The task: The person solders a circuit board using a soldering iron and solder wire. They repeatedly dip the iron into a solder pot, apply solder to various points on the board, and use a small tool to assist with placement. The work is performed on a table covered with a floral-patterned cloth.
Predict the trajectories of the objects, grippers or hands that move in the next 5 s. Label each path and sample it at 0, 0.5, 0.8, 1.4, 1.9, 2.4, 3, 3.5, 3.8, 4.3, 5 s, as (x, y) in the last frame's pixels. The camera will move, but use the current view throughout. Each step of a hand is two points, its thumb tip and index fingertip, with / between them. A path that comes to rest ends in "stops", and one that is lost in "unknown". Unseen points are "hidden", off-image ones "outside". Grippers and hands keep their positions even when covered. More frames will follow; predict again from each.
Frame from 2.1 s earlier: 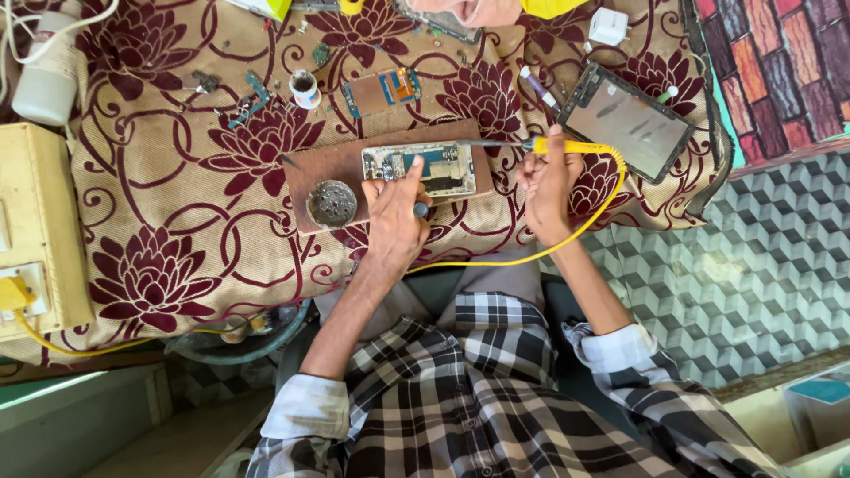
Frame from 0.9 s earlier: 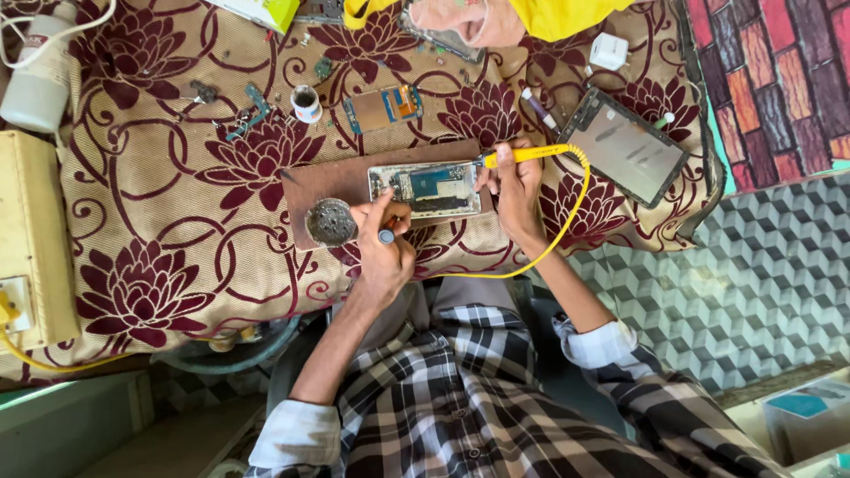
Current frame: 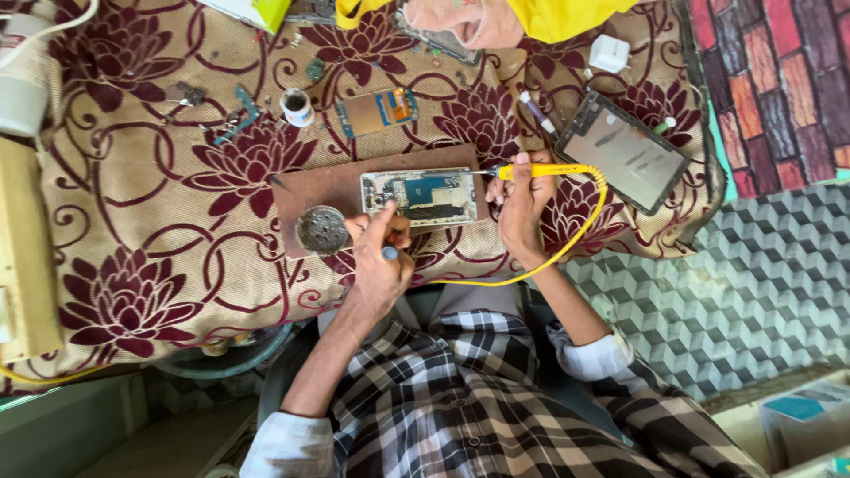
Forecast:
yellow soldering iron: (513, 171) (502, 171) (499, 169) (525, 167) (539, 170) (538, 172) (536, 172) (541, 174) (540, 174) (536, 186) (533, 186)
small screwdriver with blue-grey cap: (390, 250) (400, 252) (405, 250) (372, 240) (364, 224) (373, 224) (367, 222) (375, 228) (374, 225) (376, 222) (382, 228)
left hand: (392, 236)/(391, 202) (400, 240)/(397, 203) (405, 243)/(402, 201) (380, 221)/(380, 199) (374, 212)/(367, 186) (376, 214)/(364, 183) (375, 217)/(366, 178) (377, 216)/(377, 184) (377, 221)/(377, 183) (378, 223)/(377, 178) (388, 229)/(386, 176)
right hand: (524, 157)/(518, 169) (507, 157)/(504, 173) (508, 157)/(501, 169) (540, 168)/(527, 162) (555, 172)/(541, 161) (556, 180)/(540, 164) (557, 178)/(539, 163) (560, 176)/(542, 166) (560, 179)/(543, 168) (548, 174)/(535, 181) (542, 175)/(532, 186)

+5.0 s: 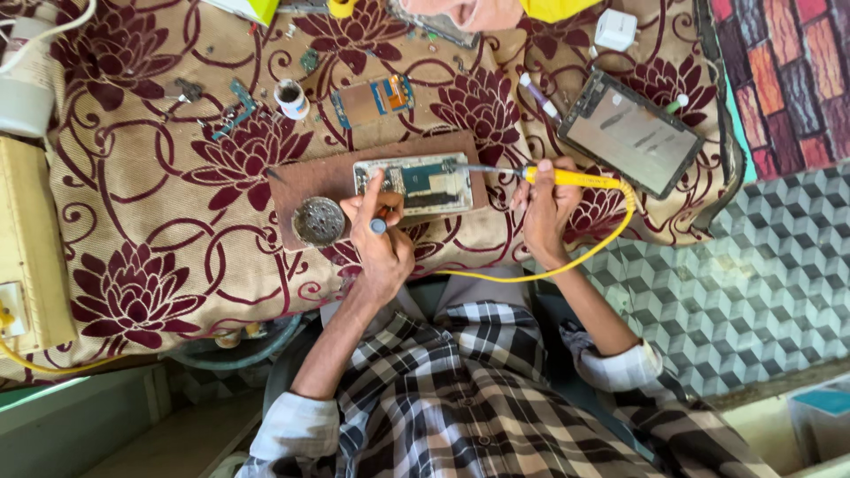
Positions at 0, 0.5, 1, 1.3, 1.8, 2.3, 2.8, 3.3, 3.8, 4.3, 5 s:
yellow soldering iron: (539, 175) (539, 171) (536, 174) (539, 173) (544, 174) (542, 178) (523, 183) (537, 165) (552, 153) (546, 159) (545, 164)
small screwdriver with blue-grey cap: (380, 223) (389, 232) (390, 234) (393, 233) (395, 230) (395, 234) (387, 234) (384, 253) (461, 229) (372, 232) (374, 203)
left hand: (388, 223)/(380, 171) (395, 225)/(386, 177) (395, 223)/(384, 178) (394, 226)/(385, 178) (396, 226)/(389, 178) (396, 221)/(388, 179) (392, 227)/(378, 176) (397, 227)/(402, 213) (459, 220)/(469, 214) (381, 213)/(395, 210) (379, 210)/(387, 196)
right hand: (548, 164)/(539, 175) (553, 156)/(541, 166) (546, 160)/(538, 171) (550, 159)/(543, 168) (557, 163)/(551, 174) (555, 166)/(549, 178) (532, 177)/(521, 173) (568, 164)/(545, 153) (583, 159)/(556, 148) (579, 159)/(552, 148) (570, 162)/(548, 156)

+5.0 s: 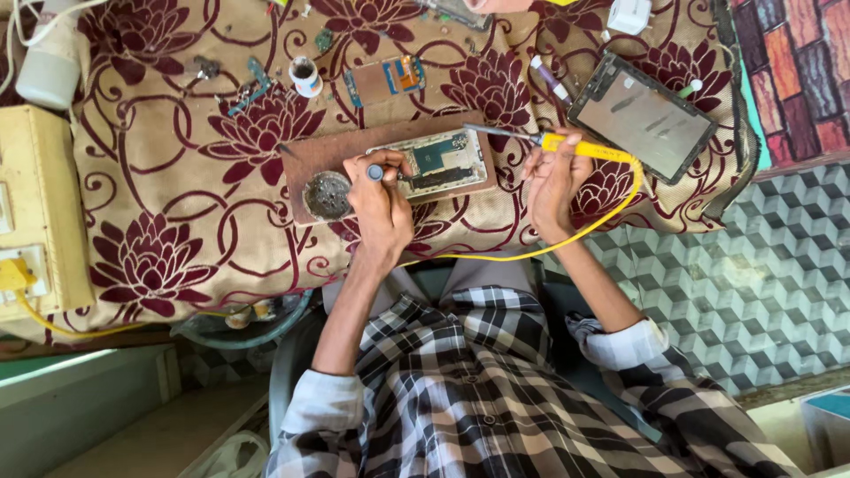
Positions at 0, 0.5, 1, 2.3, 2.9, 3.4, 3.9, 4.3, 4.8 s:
yellow soldering iron: (551, 142) (549, 153) (545, 154) (552, 162) (549, 158) (546, 155) (544, 150) (548, 154) (551, 152)
small screwdriver with blue-grey cap: (379, 171) (368, 178) (367, 171) (389, 186) (402, 175) (378, 200) (377, 185) (429, 209) (349, 218)
left hand: (383, 179)/(392, 164) (378, 167)/(386, 162) (378, 161)/(383, 158) (398, 174)/(403, 166) (400, 168)/(406, 149) (381, 183)/(390, 178) (387, 175)/(393, 167) (446, 232)/(457, 231) (349, 222)/(357, 202)
right hand: (575, 139)/(554, 135) (565, 140)/(552, 146) (560, 137)/(549, 151) (566, 146)/(560, 162) (557, 144)/(558, 156) (558, 137)/(555, 151) (555, 136)/(552, 151) (562, 138)/(556, 150) (568, 137)/(556, 147)

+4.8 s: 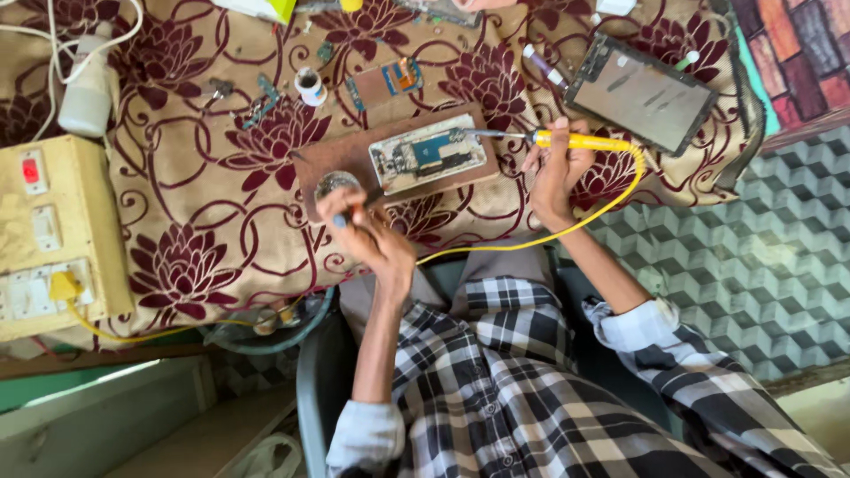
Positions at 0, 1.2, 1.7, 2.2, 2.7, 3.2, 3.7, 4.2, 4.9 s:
yellow soldering iron: (546, 138) (524, 158) (486, 168) (473, 145) (458, 153) (454, 137) (453, 129) (444, 109) (459, 113)
small screwdriver with blue-grey cap: (355, 210) (376, 159) (377, 131) (379, 112) (384, 111) (373, 113) (390, 116) (370, 123) (379, 133)
left hand: (355, 212)/(362, 195) (381, 166)/(387, 147) (381, 145)/(391, 124) (373, 121)/(385, 118) (385, 115)/(388, 125) (371, 121)/(381, 116) (385, 130)/(390, 128) (371, 126)/(383, 127) (377, 142)/(389, 143)
right hand: (561, 122)/(551, 134) (532, 154)/(523, 150) (481, 154)/(483, 164) (465, 133)/(474, 145) (447, 135)/(458, 149) (440, 125)/(456, 141) (443, 114)/(457, 130) (437, 100)/(440, 107) (460, 96)/(456, 107)

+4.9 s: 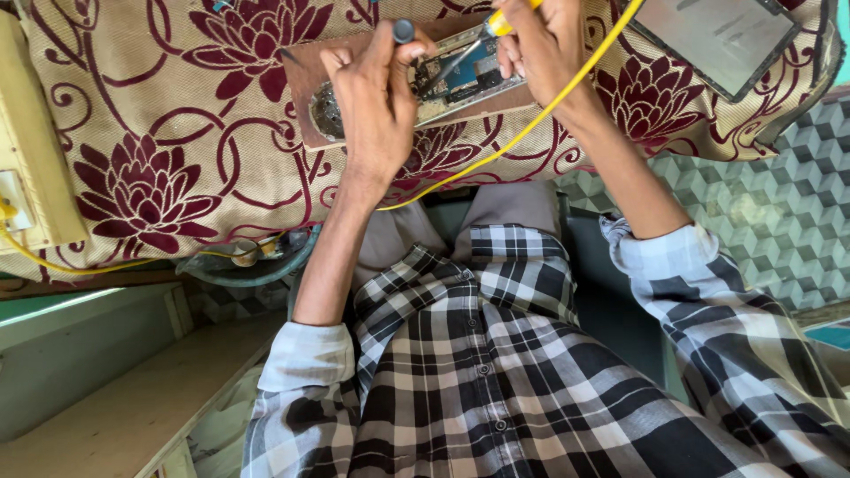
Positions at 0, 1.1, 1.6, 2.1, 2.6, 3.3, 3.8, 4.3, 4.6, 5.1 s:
yellow soldering iron: (502, 21) (450, 5) (478, 9) (511, 14) (568, 18) (600, 32) (596, 10) (595, 41) (592, 47) (583, 42)
small screwdriver with blue-grey cap: (404, 36) (403, 45) (397, 41) (423, 60) (350, 84) (397, 135) (404, 93) (414, 99) (433, 102) (387, 74)
left hand: (400, 48)/(417, 51) (396, 51)/(411, 56) (395, 44)/(413, 55) (406, 73)/(422, 56) (365, 81)/(382, 63) (405, 118)/(413, 121) (403, 103)/(418, 81) (405, 95)/(429, 79) (420, 83)/(438, 83) (390, 64)/(406, 64)
right hand: outside/(498, 13) outside/(487, 14) outside/(492, 17) outside/(507, 16) outside/(568, 24) (620, 10)/(608, 29) (621, 5)/(596, 3) (625, 19)/(603, 33) (619, 24)/(599, 42) (600, 22)/(588, 43)

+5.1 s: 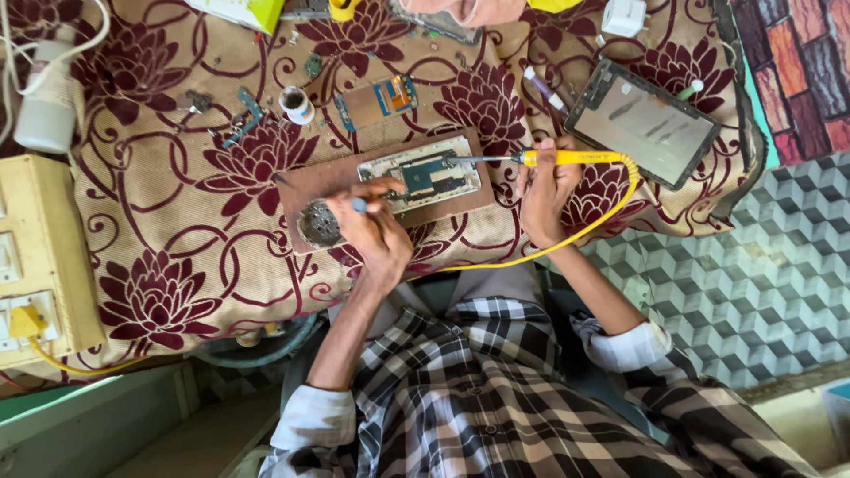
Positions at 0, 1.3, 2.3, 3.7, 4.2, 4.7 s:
small screwdriver with blue-grey cap: (365, 202) (364, 206) (395, 211) (380, 210) (367, 212) (361, 208)
left hand: (367, 193)/(381, 193) (369, 207)/(379, 198) (386, 209)/(403, 186) (381, 210)/(390, 204) (372, 200)/(381, 201) (369, 212)/(375, 200)

